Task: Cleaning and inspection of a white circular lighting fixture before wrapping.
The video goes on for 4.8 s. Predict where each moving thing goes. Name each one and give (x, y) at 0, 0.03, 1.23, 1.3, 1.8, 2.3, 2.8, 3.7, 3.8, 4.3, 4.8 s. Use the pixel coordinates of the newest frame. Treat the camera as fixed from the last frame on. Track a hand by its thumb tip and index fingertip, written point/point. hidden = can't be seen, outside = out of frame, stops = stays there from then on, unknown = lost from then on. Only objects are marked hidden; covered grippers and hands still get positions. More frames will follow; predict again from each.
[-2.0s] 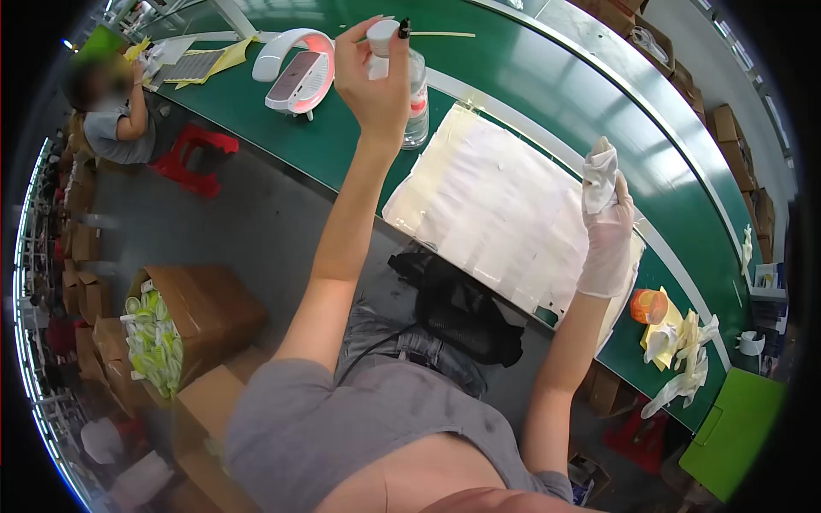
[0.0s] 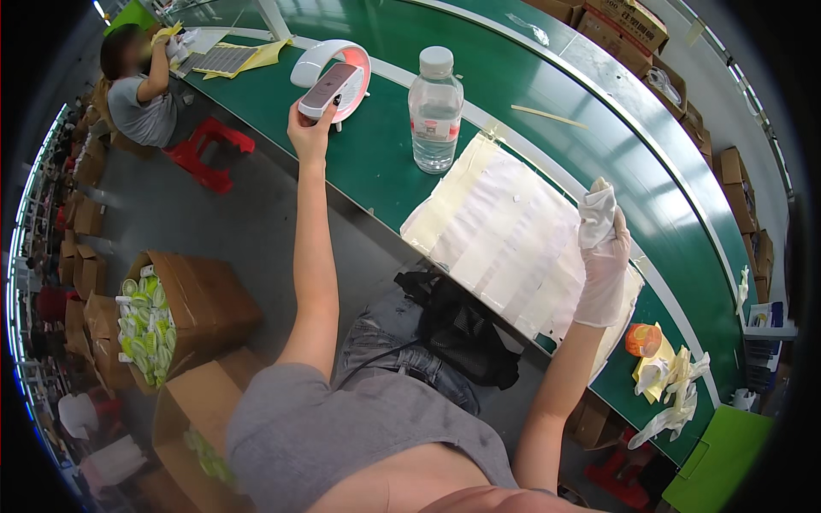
white ring lamp with pink glow: (333, 81) (333, 81) (333, 80) (332, 81) hidden hidden hidden (335, 72) (335, 79) outside hidden

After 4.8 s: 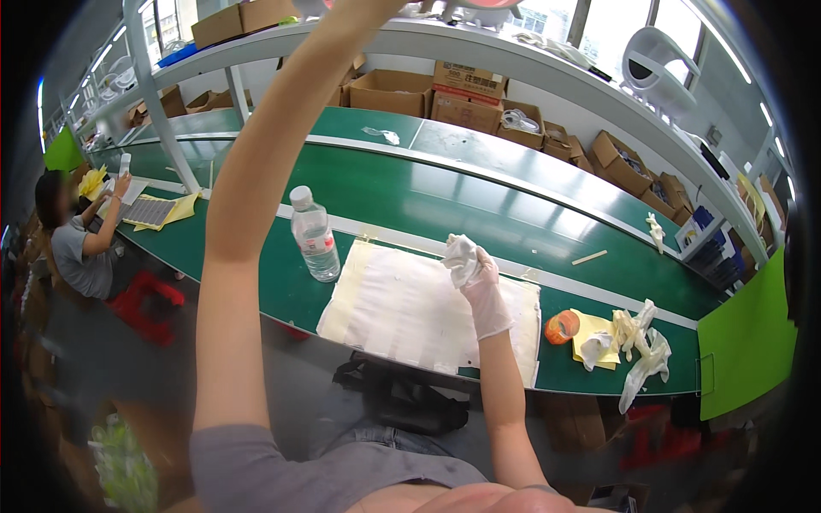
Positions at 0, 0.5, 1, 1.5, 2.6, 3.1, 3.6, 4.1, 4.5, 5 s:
white ring lamp with pink glow: (472, 6) (540, 18) (549, 30) hidden hidden hidden (551, 26) (551, 26) hidden hidden
left hand: outside outside/(513, 10) (563, 7)/outside (581, 19)/(551, 14) (589, 22)/(563, 19) (554, 10)/outside (616, 58)/(604, 42) (582, 51)/(555, 49) (604, 141)/(601, 127) (457, 352)/(436, 344)

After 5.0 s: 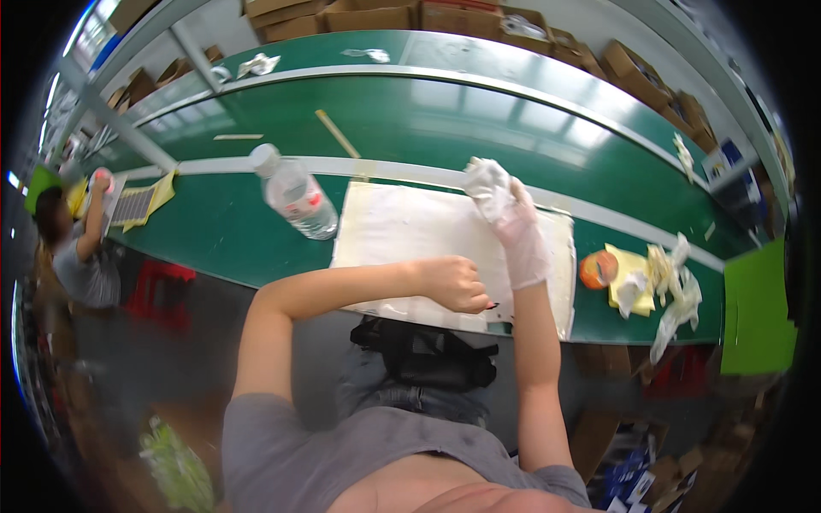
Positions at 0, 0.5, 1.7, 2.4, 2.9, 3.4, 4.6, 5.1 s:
white wiping cloth: (489, 190) (487, 195) (469, 217) stops
left hand: (487, 307)/(464, 299) (489, 272)/(472, 272) (495, 315)/(477, 312) stops
right hand: (513, 178)/(486, 163) (495, 173)/(481, 161) (478, 196)/(458, 192) (482, 195)/(466, 186) (479, 195)/(461, 190) stops

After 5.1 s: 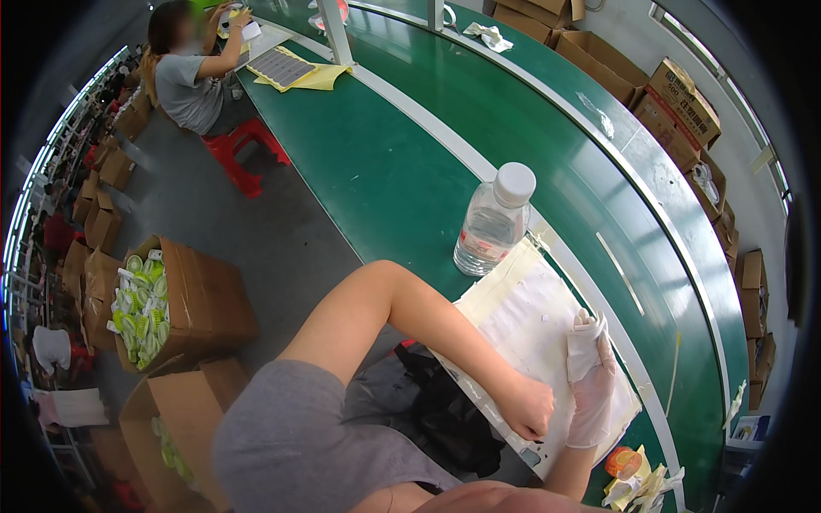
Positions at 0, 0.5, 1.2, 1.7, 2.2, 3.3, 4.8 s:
white wiping cloth: (584, 346) (583, 346) (642, 373) (651, 396) (647, 432) (630, 450) (629, 347)
left hand: (532, 438)/(523, 425) (533, 440)/(523, 425) (526, 437)/(516, 422) (522, 438)/(514, 422) (523, 440)/(516, 423) (522, 439)/(515, 424) (610, 345)/(631, 327)
right hand: (607, 334)/(596, 313) (606, 335)/(596, 314) (651, 369)/(645, 378) (655, 382)/(638, 399) (644, 441)/(625, 457) (614, 424)/(618, 424) (651, 349)/(639, 323)

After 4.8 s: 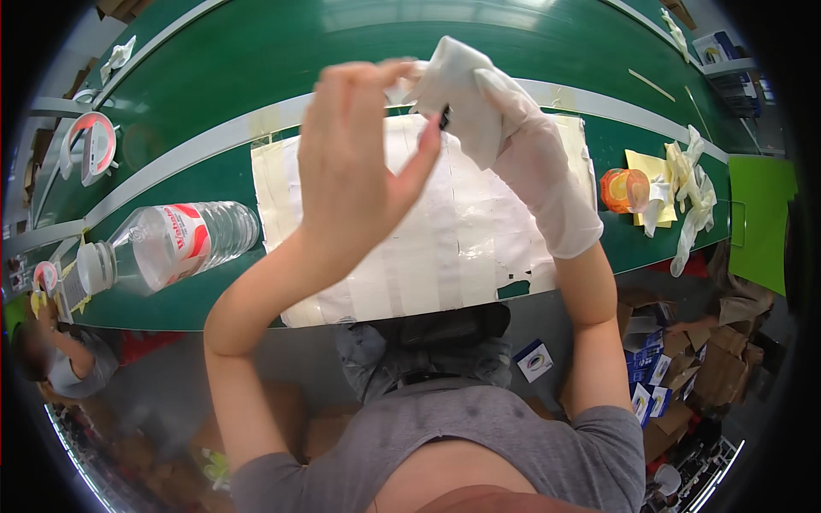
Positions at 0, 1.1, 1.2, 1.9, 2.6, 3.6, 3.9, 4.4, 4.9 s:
white ring lamp with pink glow: (90, 147) (90, 147) (90, 147) (90, 147) (90, 147) (234, 32) (357, 35) (461, 235) (471, 233)
white wiping cloth: (459, 99) (442, 135) (454, 141) (421, 111) (289, 64) (504, 65) (577, 45) (485, 218) (525, 222)
left hand: (428, 128)/(417, 86) (471, 204)/(475, 200) (475, 210)/(482, 205) (446, 169)/(460, 142) (284, 64)/(256, 51) (279, 44)/(211, 61) (359, 88)/(319, 65) (461, 260)/(439, 213) (467, 259)/(445, 215)
right hand: (496, 67)/(448, 59) (436, 93)/(388, 85) (441, 92)/(392, 82) (417, 169)/(389, 116) (436, 125)/(417, 86) (537, 49)/(497, 24) (595, 49)/(571, 22) (493, 256)/(462, 229) (522, 269)/(510, 228)

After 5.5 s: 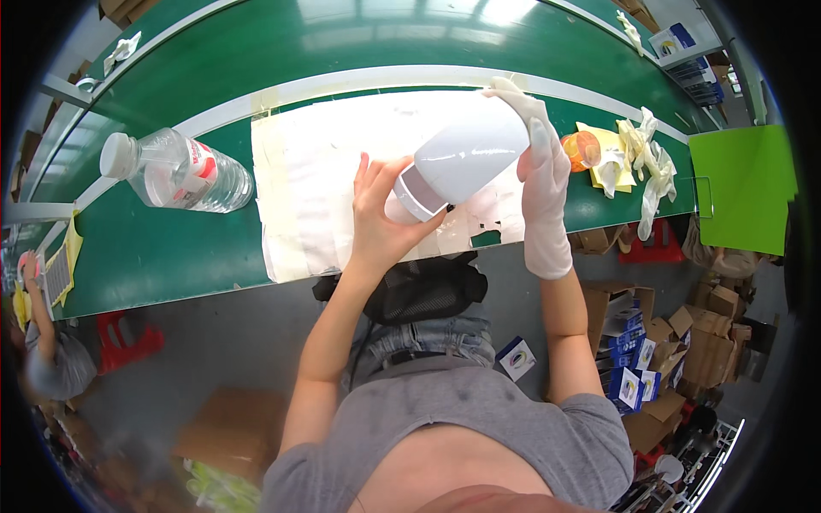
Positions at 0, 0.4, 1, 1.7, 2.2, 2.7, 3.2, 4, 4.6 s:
white ring lamp with pink glow: (459, 156) (456, 160) (458, 158) (461, 158) (463, 162) (421, 133) (408, 127) stops
white wiping cloth: (518, 108) (506, 103) (536, 127) (469, 227) (466, 175) (461, 125) (409, 150) (474, 159) (445, 207)
left hand: (439, 211)/(419, 166) (436, 212)/(417, 166) (435, 208)/(415, 168) (439, 208)/(419, 167) (439, 209)/(418, 167) (432, 196)/(387, 143) (416, 188)/(381, 158) (418, 178)/(385, 156) (415, 177)/(386, 157)
right hand: (535, 127)/(502, 98) (498, 149)/(485, 110) (561, 149)/(530, 115) (468, 214)/(459, 183) (455, 201)/(454, 182) (459, 176)/(445, 141) (435, 187)/(408, 157) (476, 182)/(465, 151) (468, 205)/(458, 187)

